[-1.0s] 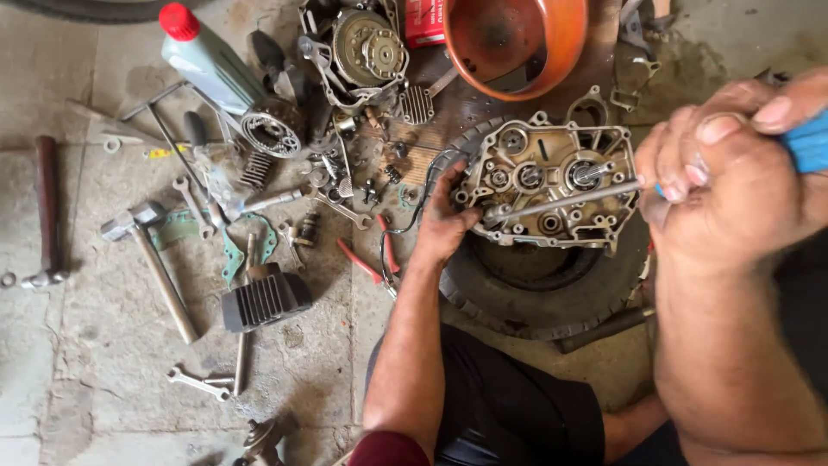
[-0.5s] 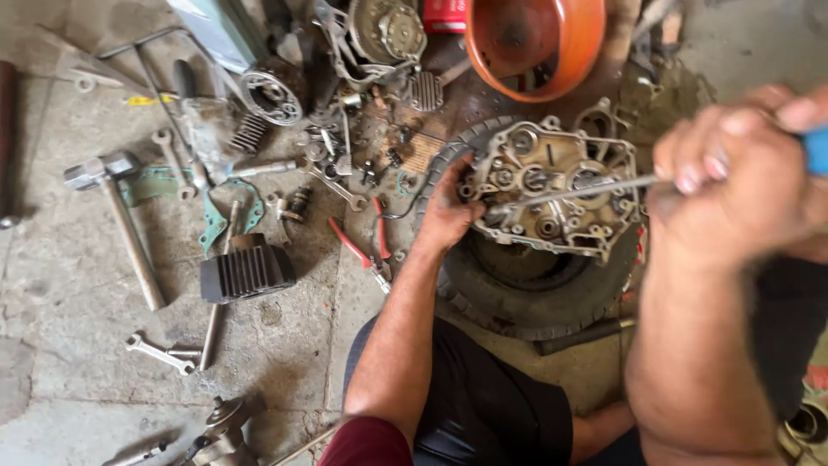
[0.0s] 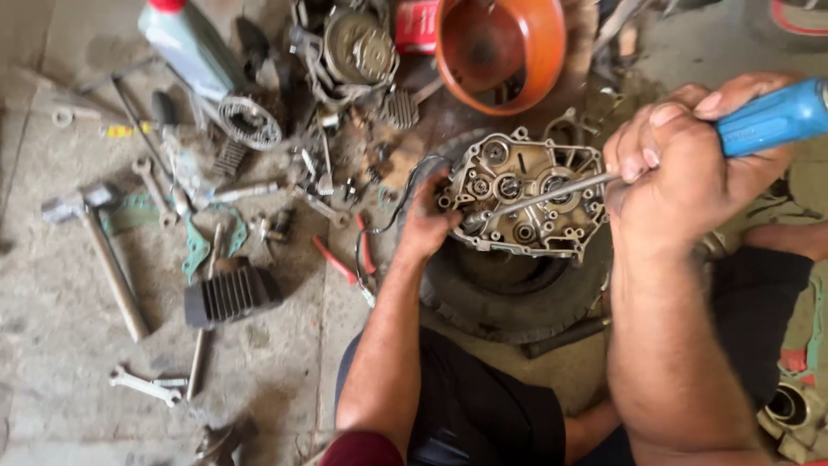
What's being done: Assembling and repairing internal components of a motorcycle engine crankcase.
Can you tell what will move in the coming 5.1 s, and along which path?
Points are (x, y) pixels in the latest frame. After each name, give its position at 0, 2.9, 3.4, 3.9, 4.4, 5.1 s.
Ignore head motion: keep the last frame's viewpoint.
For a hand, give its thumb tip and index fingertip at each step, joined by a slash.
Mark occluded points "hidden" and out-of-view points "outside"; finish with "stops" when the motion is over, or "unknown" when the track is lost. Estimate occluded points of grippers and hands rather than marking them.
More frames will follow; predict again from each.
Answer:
red-handled circlip pliers: (356, 269) (356, 269) (356, 269) (324, 208) (552, 332) (540, 334)
left hand: (458, 216)/(447, 167) (337, 202)/(329, 203) (330, 210)/(321, 211) (332, 209)/(330, 220) (570, 330)/(570, 324) (461, 167)/(459, 144)

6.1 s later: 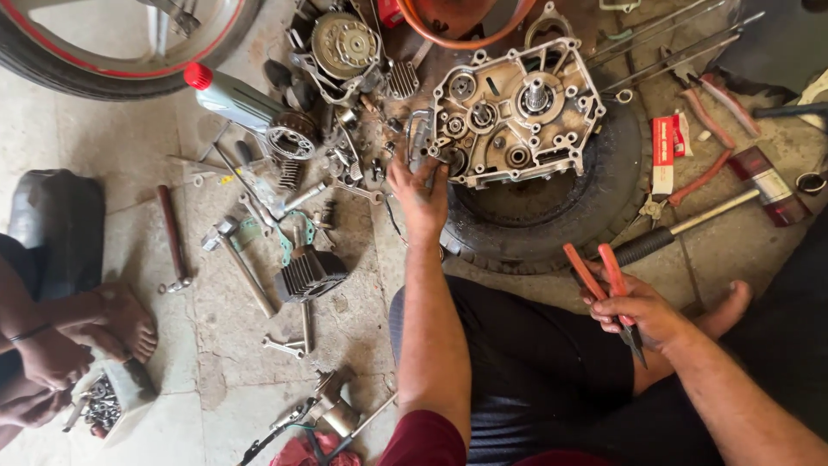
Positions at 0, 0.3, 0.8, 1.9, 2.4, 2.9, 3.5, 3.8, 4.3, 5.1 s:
red-handled circlip pliers: (616, 306) (613, 308) (609, 255) (505, 128) (498, 128) (497, 130) (502, 130) (506, 145) (508, 157) (504, 157)
left hand: (446, 168)/(441, 158) (449, 169)/(439, 151) (454, 171)/(447, 146) (463, 172)/(457, 152) (465, 177)/(456, 155) stops
right hand: (599, 309)/(575, 267) (604, 318)/(572, 273) (608, 283)/(582, 186) (501, 126)/(495, 53) (500, 116)/(475, 78) (497, 116)/(470, 132) (499, 111)/(490, 129) (475, 158)/(523, 62) (471, 175)/(538, 77) (447, 174)/(520, 88)

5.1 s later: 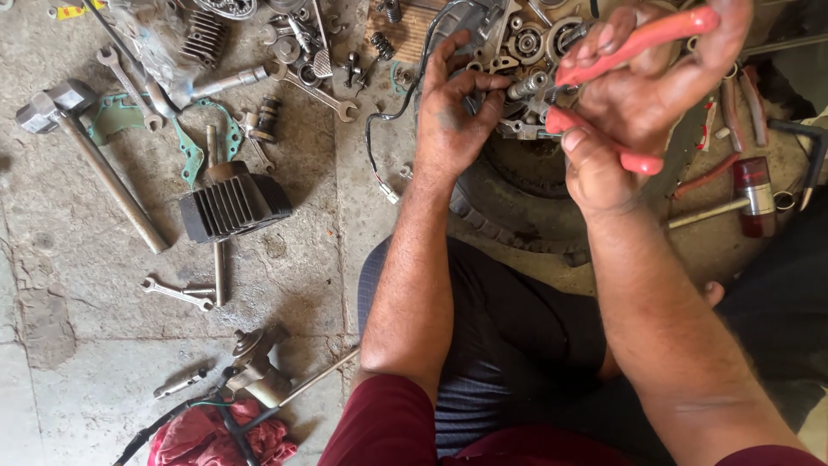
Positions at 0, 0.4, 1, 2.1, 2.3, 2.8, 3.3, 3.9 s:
red-handled circlip pliers: (589, 97) (584, 86) (565, 89) (566, 104) (642, 115) (751, 253) (653, 235) (657, 228)
aluminium engine crankcase: (569, 45) (563, 45) (567, 51) (582, 46) (592, 48) (624, 30) (637, 50) (611, 38)
left hand: (501, 97)/(502, 79) (494, 94)/(462, 49) (491, 97)/(467, 37) (500, 93)/(480, 30) (501, 97)/(477, 28) (499, 98)/(514, 56) (628, 37)/(634, 6) (596, 34)/(583, 24)
right hand: (549, 113)/(733, 6) (578, 100)/outside (564, 86)/outside (610, 127)/outside (725, 147)/(800, 52) (791, 249)/(827, 203) (704, 224)/(714, 211) (692, 196)/(744, 194)

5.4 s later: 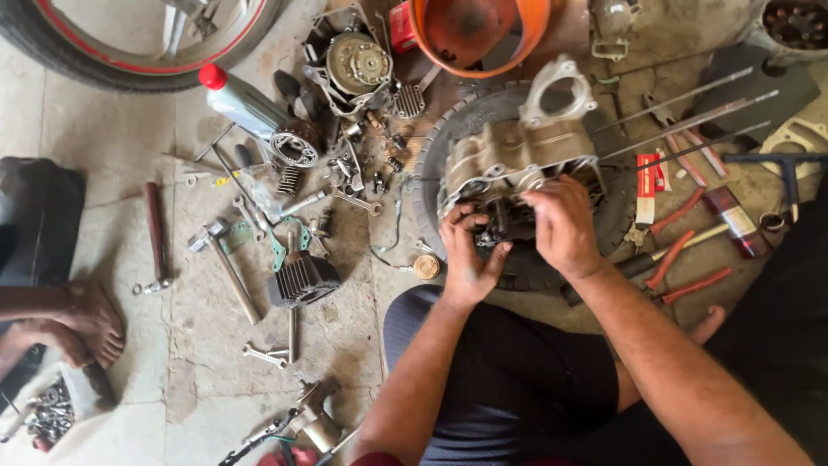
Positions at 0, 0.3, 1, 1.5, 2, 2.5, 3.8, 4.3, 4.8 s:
aluminium engine crankcase: (520, 171) (522, 175) (501, 159) (530, 162) (521, 170) (517, 167) (523, 168) (524, 165) (533, 168)
left hand: (509, 246)/(488, 217) (508, 239)/(461, 198) (483, 226)/(425, 205) (462, 177)/(470, 171) (460, 175)/(462, 172) (455, 176)/(463, 172) (460, 175)/(465, 174) stops
right hand: (534, 205)/(527, 197) (537, 195)/(527, 189) (547, 165)/(547, 154) (542, 199)/(548, 226) (506, 212)/(523, 202) (492, 206)/(517, 201) (540, 191)/(523, 228) (531, 191)/(526, 223) (529, 201)/(539, 217)

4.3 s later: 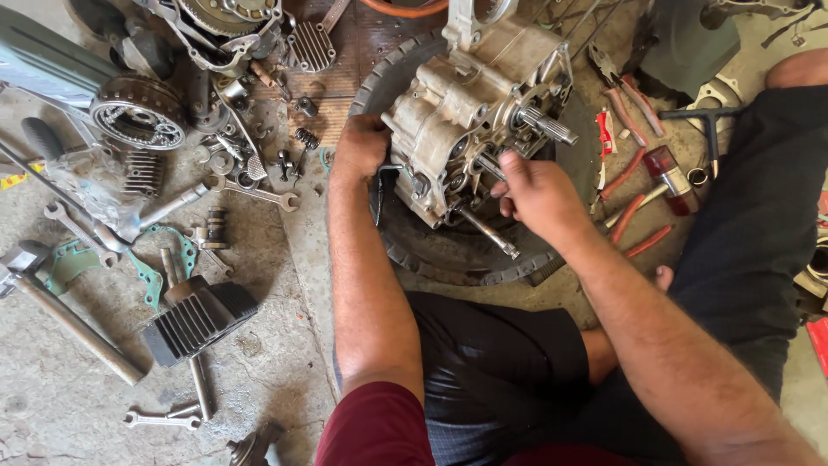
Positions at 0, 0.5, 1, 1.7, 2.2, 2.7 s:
right hand: (508, 156)/(500, 194) (504, 167)/(509, 183) (509, 165)/(510, 182) (496, 171)/(510, 180) (498, 171)/(511, 183) (500, 170)/(521, 174)

